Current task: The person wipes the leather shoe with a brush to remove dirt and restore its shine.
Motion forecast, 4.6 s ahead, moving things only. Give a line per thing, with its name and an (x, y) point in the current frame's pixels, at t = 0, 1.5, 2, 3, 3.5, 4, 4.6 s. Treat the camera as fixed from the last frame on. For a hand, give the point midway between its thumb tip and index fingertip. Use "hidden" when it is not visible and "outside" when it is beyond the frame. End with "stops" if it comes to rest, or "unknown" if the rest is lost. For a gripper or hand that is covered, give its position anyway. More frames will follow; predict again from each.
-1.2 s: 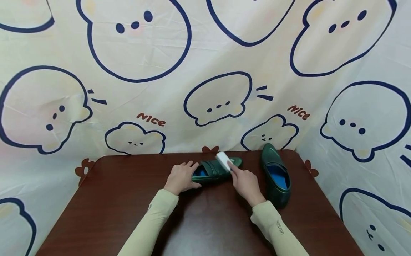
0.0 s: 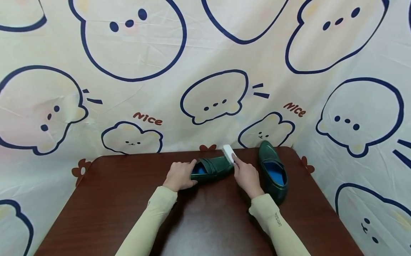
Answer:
green leather loafer: (207, 169) (208, 165) (210, 163) (209, 164) (210, 164) (208, 170) (208, 179)
white shoe brush: (230, 155) (215, 155) (230, 156) (226, 156) (243, 156) (223, 156) (218, 157)
left hand: (193, 172) (193, 169) (193, 168) (192, 168) (192, 169) (194, 176) (173, 178)
right hand: (228, 159) (217, 159) (229, 160) (225, 160) (239, 161) (223, 160) (219, 164)

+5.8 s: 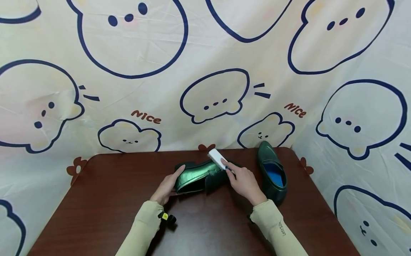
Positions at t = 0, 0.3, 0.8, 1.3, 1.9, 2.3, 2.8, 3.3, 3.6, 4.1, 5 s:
green leather loafer: (205, 176) (207, 176) (199, 168) stops
white shoe brush: (218, 159) (218, 159) (202, 163) (183, 172) (193, 166) (191, 174) (188, 174) (207, 164) (204, 165) (195, 171) (203, 164)
left hand: (180, 172) (183, 169) (172, 163) (171, 164) (170, 165) (172, 164) (172, 164) (174, 164) (173, 164) (172, 164) (178, 166)
right hand: (220, 165) (219, 165) (202, 170) (184, 180) (193, 174) (194, 180) (192, 181) (206, 172) (203, 172) (198, 178) (204, 171)

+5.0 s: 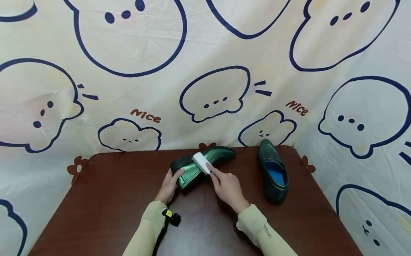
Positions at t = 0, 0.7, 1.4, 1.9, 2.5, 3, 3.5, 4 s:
white shoe brush: (203, 164) (217, 154) (219, 154) (208, 161) (222, 153) (205, 162) (206, 162) (210, 158)
right hand: (205, 170) (216, 161) (219, 162) (211, 167) (221, 160) (208, 168) (208, 168) (210, 165)

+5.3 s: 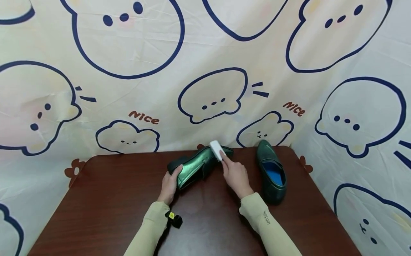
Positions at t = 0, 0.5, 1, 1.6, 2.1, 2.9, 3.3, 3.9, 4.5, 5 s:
white shoe brush: (218, 151) (213, 153) (217, 151) (215, 153) (216, 154) (225, 152) (211, 154) (224, 152) (207, 157) (228, 152)
right hand: (217, 157) (214, 158) (216, 157) (215, 159) (214, 160) (223, 157) (212, 161) (221, 157) (208, 163) (227, 157)

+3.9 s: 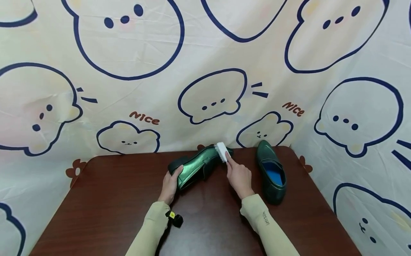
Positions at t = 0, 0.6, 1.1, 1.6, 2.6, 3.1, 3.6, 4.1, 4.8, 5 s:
white shoe brush: (223, 152) (207, 157) (228, 152) (211, 154) (227, 149) (218, 153) (232, 150) (216, 150) (226, 148) (213, 149)
right hand: (221, 158) (208, 163) (227, 157) (211, 160) (225, 154) (218, 157) (229, 155) (216, 156) (224, 153) (214, 155)

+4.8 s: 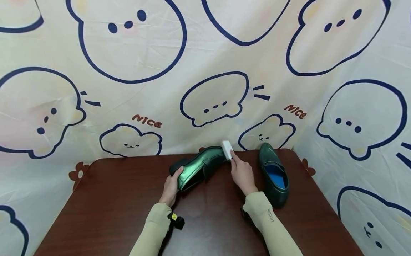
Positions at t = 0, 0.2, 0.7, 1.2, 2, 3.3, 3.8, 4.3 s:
white shoe brush: (228, 151) (215, 152) (233, 153) (230, 150) (233, 153) (229, 153) (236, 154) (232, 153)
right hand: (226, 155) (216, 157) (232, 158) (228, 155) (232, 157) (228, 156) (235, 158) (232, 157)

